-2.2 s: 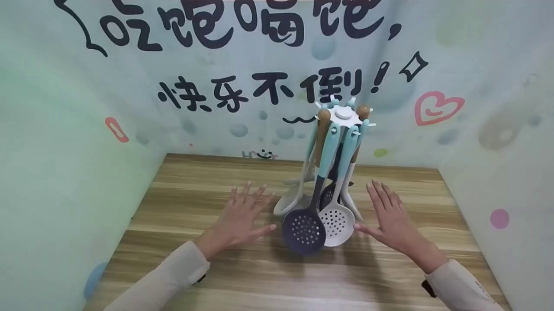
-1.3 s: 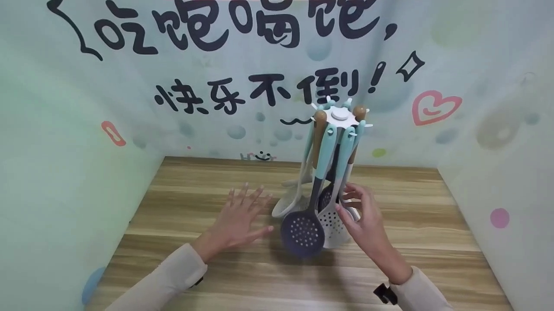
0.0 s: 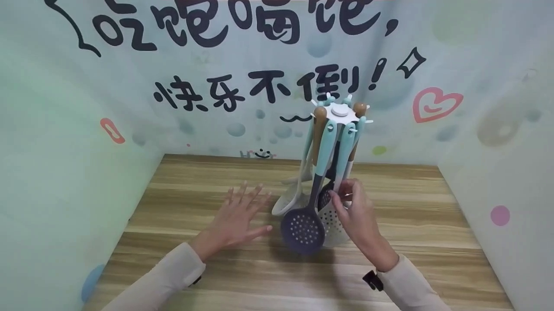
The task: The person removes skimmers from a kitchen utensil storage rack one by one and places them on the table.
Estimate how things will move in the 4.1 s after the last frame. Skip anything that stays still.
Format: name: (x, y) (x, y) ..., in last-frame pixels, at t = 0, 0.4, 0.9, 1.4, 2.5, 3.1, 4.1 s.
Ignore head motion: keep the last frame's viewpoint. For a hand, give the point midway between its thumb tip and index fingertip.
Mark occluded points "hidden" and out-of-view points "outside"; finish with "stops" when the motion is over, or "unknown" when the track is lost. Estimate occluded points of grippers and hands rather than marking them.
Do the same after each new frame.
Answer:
white skimmer with teal handle: (336, 188) (340, 189) (347, 193) (361, 194) (379, 205) (371, 206) (354, 218)
right hand: (334, 183) (337, 185) (346, 189) (358, 194) (376, 202) (369, 200) (356, 205)

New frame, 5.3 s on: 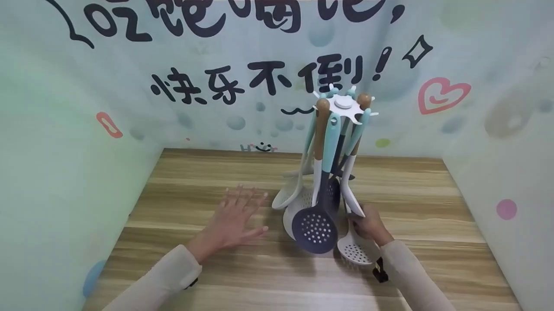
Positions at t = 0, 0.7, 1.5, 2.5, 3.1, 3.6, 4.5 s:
right hand: (350, 211) (372, 183) (356, 174) (339, 172) (332, 165) (329, 157) (323, 159)

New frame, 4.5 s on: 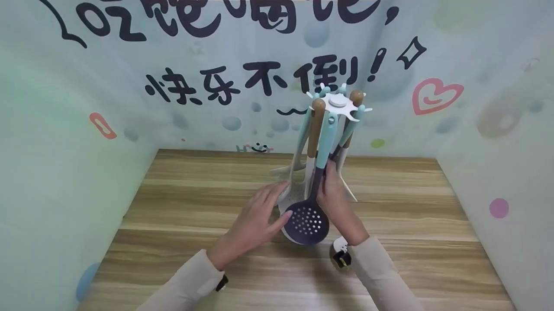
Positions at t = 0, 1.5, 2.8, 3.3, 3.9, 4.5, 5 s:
dark skimmer with teal handle: (317, 181) (313, 182) (264, 197) (251, 200) (255, 200) (259, 202) (260, 204)
left hand: (289, 190) (318, 159) (265, 173) (247, 174) (251, 174) (258, 178) (262, 182)

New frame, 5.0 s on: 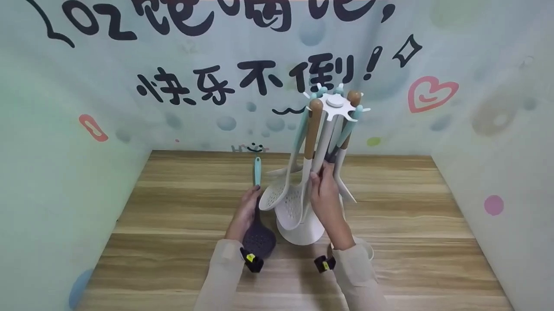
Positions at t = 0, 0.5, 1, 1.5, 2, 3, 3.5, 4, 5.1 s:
left hand: (258, 182) (266, 186) (264, 186) (256, 178) (258, 162) (298, 158) (309, 162) (311, 165) (304, 169)

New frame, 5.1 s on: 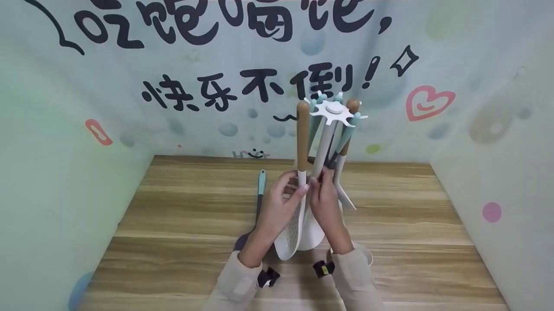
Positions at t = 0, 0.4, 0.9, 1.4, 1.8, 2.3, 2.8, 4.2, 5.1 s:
white skimmer with wooden handle: (302, 183) (295, 184) (278, 193) (249, 193) (232, 193) (215, 189) (215, 191) (229, 200) (232, 204)
left hand: (304, 174) (297, 175) (279, 186) (249, 183) (231, 181) (216, 179) (216, 179) (228, 196) (234, 203)

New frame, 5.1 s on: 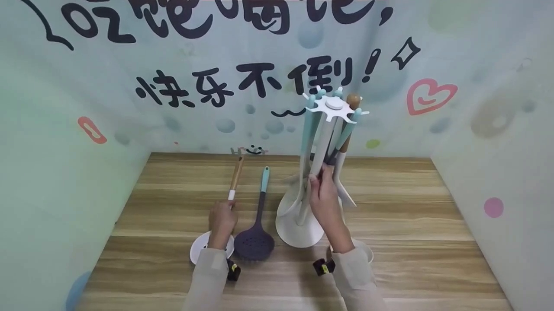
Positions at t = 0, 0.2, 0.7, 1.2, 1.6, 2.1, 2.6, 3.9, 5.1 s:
left hand: (233, 201) (233, 203) (234, 205) (234, 213) (236, 213) (241, 200) (261, 177) (300, 154) (294, 158)

